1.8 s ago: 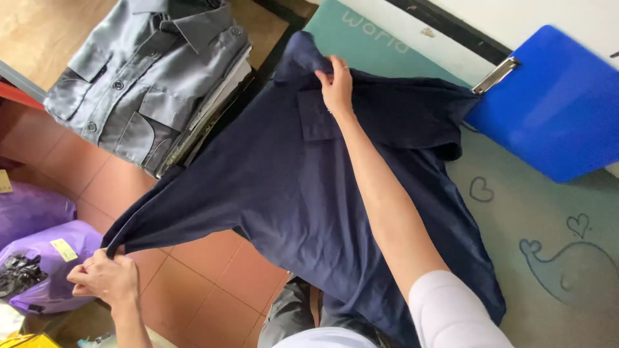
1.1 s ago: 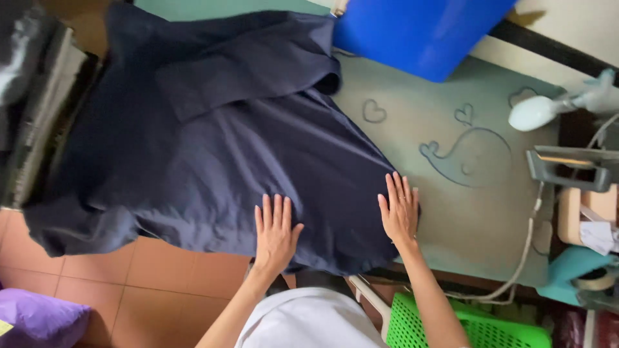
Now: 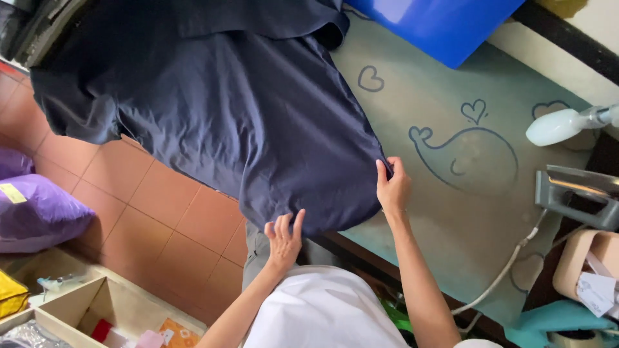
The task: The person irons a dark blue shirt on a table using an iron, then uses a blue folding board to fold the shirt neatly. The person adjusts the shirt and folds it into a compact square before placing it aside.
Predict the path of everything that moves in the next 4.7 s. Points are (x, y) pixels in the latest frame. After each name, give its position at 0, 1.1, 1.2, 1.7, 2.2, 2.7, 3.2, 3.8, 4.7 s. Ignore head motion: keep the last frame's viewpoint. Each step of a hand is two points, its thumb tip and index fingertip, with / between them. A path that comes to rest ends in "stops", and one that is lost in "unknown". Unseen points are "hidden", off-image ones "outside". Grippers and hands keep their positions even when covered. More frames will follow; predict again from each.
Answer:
dark blue shirt: (222, 111) (293, 112) (298, 111) (312, 112) (316, 101) (318, 115) (313, 109) (314, 112) (313, 105)
left hand: (290, 228)/(304, 212) (414, 175)/(414, 168) (425, 171)/(423, 167) (459, 175)/(442, 145) (312, 195)/(331, 168) (333, 226)/(345, 219) (314, 198)/(324, 167) (246, 126)/(228, 101) (286, 129)/(290, 107)
right hand: (379, 161)/(387, 162) (465, 73)/(471, 75) (472, 70)/(479, 71) (479, 65)/(488, 65) (446, 213)/(446, 222) (424, 243)/(436, 248) (392, 192)/(401, 188) (430, 216)/(455, 217) (295, 137)/(306, 118)

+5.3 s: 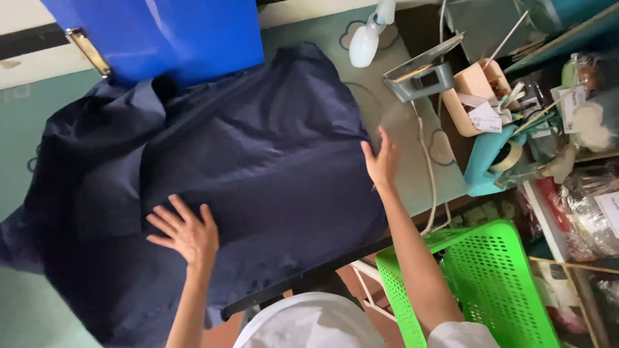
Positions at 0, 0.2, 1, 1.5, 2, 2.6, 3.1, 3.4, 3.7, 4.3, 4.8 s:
dark blue shirt: (208, 189) (208, 190) (212, 191) (208, 200) (206, 199) (208, 197) (223, 195) (217, 193) (216, 182) (208, 188) (209, 199)
left hand: (203, 207)/(173, 197) (276, 197)/(258, 176) (282, 188)/(265, 168) (249, 192)/(237, 173) (327, 252)/(317, 221) (212, 219)/(193, 200) (63, 241)/(34, 269) (49, 240)/(47, 248) (49, 230)/(38, 249) (305, 248)/(297, 219) (364, 229)/(363, 201)
right hand: (363, 141)/(380, 126) (354, 128)/(363, 124) (354, 127)/(362, 128) (267, 212)/(256, 194) (350, 171)/(365, 151) (364, 157)/(375, 143) (345, 122)/(356, 126) (350, 121)/(365, 116) (346, 113)/(359, 115) (352, 198)/(367, 178) (415, 86)/(434, 82)

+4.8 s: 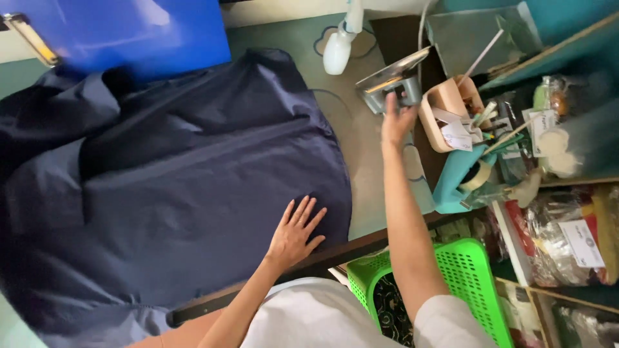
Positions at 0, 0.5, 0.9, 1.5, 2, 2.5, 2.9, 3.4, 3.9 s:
dark blue shirt: (164, 193) (164, 193) (164, 193) (164, 193) (164, 193) (164, 193) (164, 193) (156, 208) (131, 212)
gray clothes iron: (391, 84) (276, 191) (317, 181) (229, 250) (301, 232) (287, 190) (308, 194) (107, 252) (48, 304)
left hand: (326, 237)/(327, 208) (190, 231)/(165, 216) (178, 226)/(150, 214) (111, 249)/(86, 241) (94, 254)/(64, 250) (89, 257)/(58, 253) (45, 300)/outside (49, 337)/(51, 340) (30, 345)/(42, 343)
right hand: (391, 92)/(410, 89) (263, 183)/(280, 177) (311, 166)/(331, 160) (201, 281)/(205, 258) (287, 247)/(300, 233) (281, 179)/(298, 178) (297, 182)/(320, 179) (85, 258)/(106, 237) (24, 328)/(45, 301)

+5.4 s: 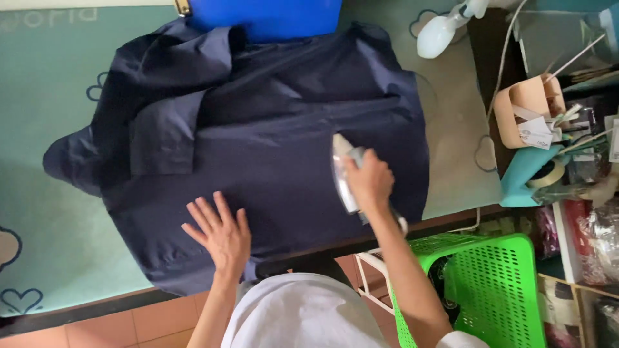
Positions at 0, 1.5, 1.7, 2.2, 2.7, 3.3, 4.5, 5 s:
dark blue shirt: (256, 150) (266, 154) (263, 153) (275, 178) (266, 169) stops
gray clothes iron: (352, 174) (478, 130) (478, 130) (478, 130) (478, 130) (477, 124) (421, 130) (337, 113)
left hand: (241, 210)/(217, 193) (153, 245)/(157, 264) (152, 260)/(155, 269) (172, 308)/(174, 317) (236, 225)/(228, 214) (338, 199)/(331, 175) (264, 170)/(246, 152) (275, 144)/(259, 123)
right hand: (347, 159)/(364, 164) (413, 199)/(421, 206) (421, 202)/(429, 205) (419, 240)/(428, 242) (365, 209)/(367, 190) (456, 143)/(478, 144) (419, 109)/(432, 119) (323, 100)/(340, 99)

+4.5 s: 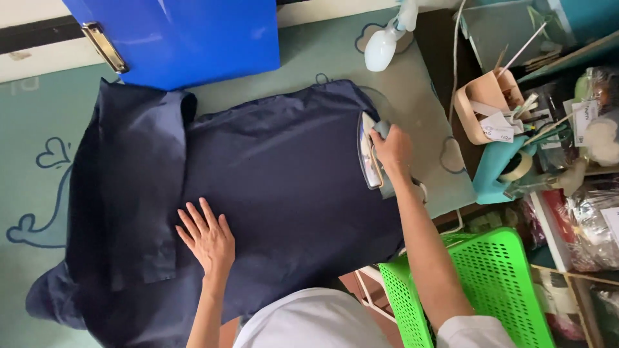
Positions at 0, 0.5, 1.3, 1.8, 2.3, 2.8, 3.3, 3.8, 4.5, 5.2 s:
dark blue shirt: (227, 208) (227, 208) (227, 208) (227, 208) (227, 208) (249, 205) (239, 207) (246, 208) (223, 205) (225, 208)
gray clothes iron: (375, 153) (285, 150) (360, 176) (305, 205) (311, 171) (231, 213) (188, 180) (124, 185) (99, 238) (116, 296)
left hand: (222, 216)/(201, 200) (230, 188)/(211, 170) (287, 229)/(272, 205) (236, 269)/(209, 255) (178, 288)/(139, 293) (122, 264)/(107, 265) (20, 184)/outside (72, 231)/(67, 264) (30, 305)/(38, 312) (35, 304)/(47, 306)
right hand: (371, 131)/(387, 138) (271, 138)/(291, 133) (358, 160)/(375, 170) (286, 210)/(304, 206) (305, 156)/(323, 156) (222, 219)/(226, 200) (176, 185)/(189, 164) (111, 183)/(129, 167) (82, 241)/(106, 218) (114, 315)/(121, 293)

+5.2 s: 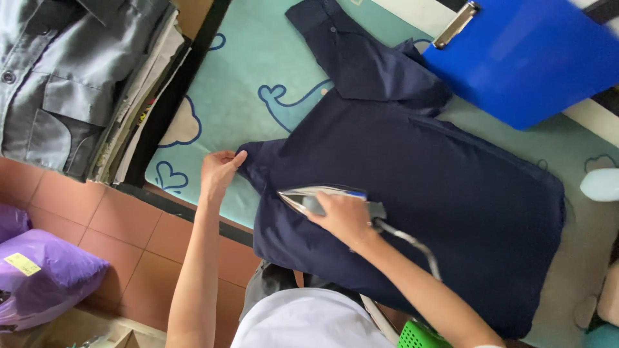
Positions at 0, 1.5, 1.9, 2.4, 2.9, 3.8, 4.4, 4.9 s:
dark blue shirt: (401, 198) (415, 202) stops
gray clothes iron: (329, 205) (547, 215) (484, 236) (576, 290) outside outside stops
blue clipboard folding board: (522, 53) (522, 53) (522, 53) (522, 53) (522, 53) (522, 53) (522, 53) (582, 69)
left hand: (244, 152)/(240, 159) (366, 158)/(360, 131) (374, 171)/(372, 146) (448, 269)/(460, 243) (458, 309)/(480, 292) (400, 247)/(405, 222) (442, 63)/(432, 38) (485, 51)/(487, 23)
right hand: (308, 214)/(320, 202) (560, 197)/(566, 209) (487, 225)/(491, 231) (588, 275)/(591, 296) outside (506, 302)/(530, 291) (529, 148)/(547, 143) (550, 141)/(556, 141)

